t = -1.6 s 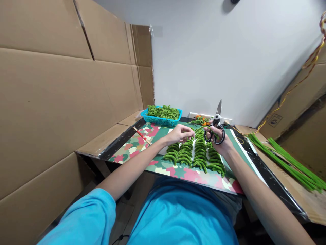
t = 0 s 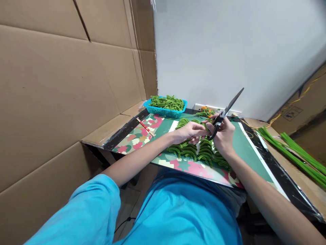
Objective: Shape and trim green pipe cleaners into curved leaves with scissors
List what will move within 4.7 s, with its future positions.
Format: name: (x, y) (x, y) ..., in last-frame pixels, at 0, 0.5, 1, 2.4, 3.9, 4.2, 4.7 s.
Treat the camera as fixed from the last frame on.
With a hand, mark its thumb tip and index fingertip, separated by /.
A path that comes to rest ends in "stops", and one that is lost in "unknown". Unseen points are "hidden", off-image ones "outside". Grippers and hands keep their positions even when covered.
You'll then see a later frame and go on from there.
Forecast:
black-handled scissors: (221, 118) (209, 126) (202, 131) (197, 137) (197, 142) stops
short green pipe cleaner piece: (207, 131) (204, 124) (200, 125) (196, 123) (199, 123) (197, 122) (195, 121)
left hand: (211, 133)/(205, 137) (206, 133)/(201, 135) (204, 129)/(199, 131) (194, 119)/(187, 124) (199, 120)/(196, 122) (199, 122)/(196, 122) (197, 117)/(193, 117)
right hand: (206, 124)/(211, 119) (200, 129)/(203, 122) (204, 132)/(198, 122) (212, 133)/(200, 121) (203, 143)/(192, 133) (202, 143)/(191, 134) (203, 142)/(191, 130)

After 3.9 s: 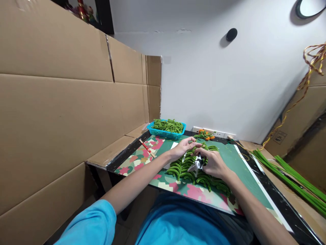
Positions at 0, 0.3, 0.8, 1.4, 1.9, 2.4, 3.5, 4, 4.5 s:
black-handled scissors: (198, 163) (198, 163) (197, 161) (194, 163) (197, 156) (204, 146) (204, 143) (201, 145) (203, 145)
short green pipe cleaner piece: (199, 145) (197, 144) (195, 143) (192, 142) (190, 139) (190, 137) stops
left hand: (198, 143)/(196, 144) (198, 144)/(196, 144) (197, 140)/(194, 140) (194, 137)/(191, 138) (192, 134)/(189, 137) (194, 135)/(190, 137) stops
right hand: (204, 164)/(193, 155) (203, 165)/(192, 155) (203, 164)/(192, 151) (205, 163)/(191, 149) (209, 156)/(201, 143) (207, 149)/(207, 138) (204, 148)/(205, 142) (202, 152)/(202, 147) (202, 153)/(203, 147)

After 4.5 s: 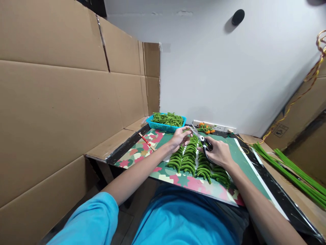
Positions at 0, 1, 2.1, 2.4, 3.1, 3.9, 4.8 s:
black-handled scissors: (202, 139) (204, 137) (202, 138) (204, 137) (210, 134) stops
short green pipe cleaner piece: (187, 131) (187, 131) (187, 131) (197, 133) (201, 139) stops
left hand: (194, 130)/(191, 131) (192, 128)/(192, 130) (191, 124)/(189, 129) (196, 129)/(195, 133) (202, 140)/(201, 142) stops

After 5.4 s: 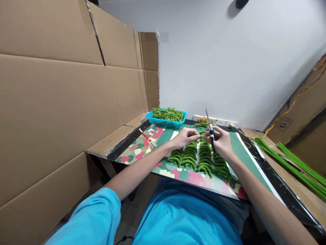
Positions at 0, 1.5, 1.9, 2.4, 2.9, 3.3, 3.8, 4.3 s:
left hand: (202, 137)/(200, 139) (199, 129)/(194, 133) (200, 130)/(193, 134) (198, 130)/(193, 132) (198, 130)/(192, 132) (198, 130)/(193, 133) stops

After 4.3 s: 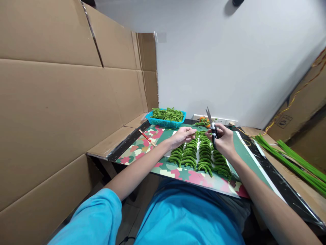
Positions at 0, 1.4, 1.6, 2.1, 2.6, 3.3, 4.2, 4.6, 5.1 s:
left hand: (199, 129)/(192, 134) (200, 132)/(198, 128) (200, 131)/(198, 130) (198, 130)/(197, 129) (198, 129)/(197, 129) (199, 130)/(198, 127) (198, 130)/(195, 129) (197, 128)/(195, 129) (194, 124)/(194, 128)

